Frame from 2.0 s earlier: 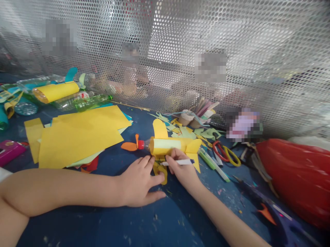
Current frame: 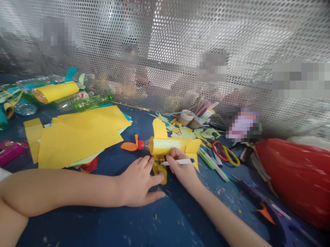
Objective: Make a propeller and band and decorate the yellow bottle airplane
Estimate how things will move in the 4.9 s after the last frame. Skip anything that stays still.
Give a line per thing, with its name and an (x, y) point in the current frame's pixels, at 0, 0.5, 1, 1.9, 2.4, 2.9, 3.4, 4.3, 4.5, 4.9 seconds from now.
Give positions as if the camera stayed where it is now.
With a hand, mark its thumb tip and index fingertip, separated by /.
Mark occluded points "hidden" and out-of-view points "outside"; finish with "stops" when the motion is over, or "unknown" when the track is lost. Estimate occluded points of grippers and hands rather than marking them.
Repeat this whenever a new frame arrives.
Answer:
right hand: (166, 156)/(175, 162) (167, 156)/(175, 162) (166, 152)/(170, 161) (164, 154)/(173, 162) (164, 155)/(172, 163) (163, 155)/(172, 162) (164, 154)/(173, 162) (170, 150)/(171, 161) stops

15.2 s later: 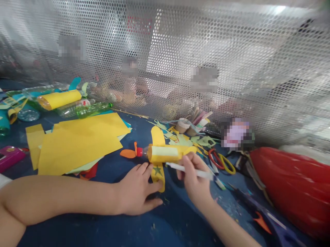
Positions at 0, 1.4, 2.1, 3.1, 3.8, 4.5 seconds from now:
white marker with blue end: (190, 171) (203, 152) (204, 157) (196, 157) stops
yellow bottle airplane with orange propeller: (163, 154) (156, 148) (156, 144) stops
left hand: (162, 202)/(162, 184) (172, 154)/(179, 147) (175, 142)/(174, 141) (172, 142)/(174, 142) stops
right hand: (185, 154)/(187, 168) (196, 142)/(196, 144) (201, 148)/(200, 153) (188, 148)/(192, 156) stops

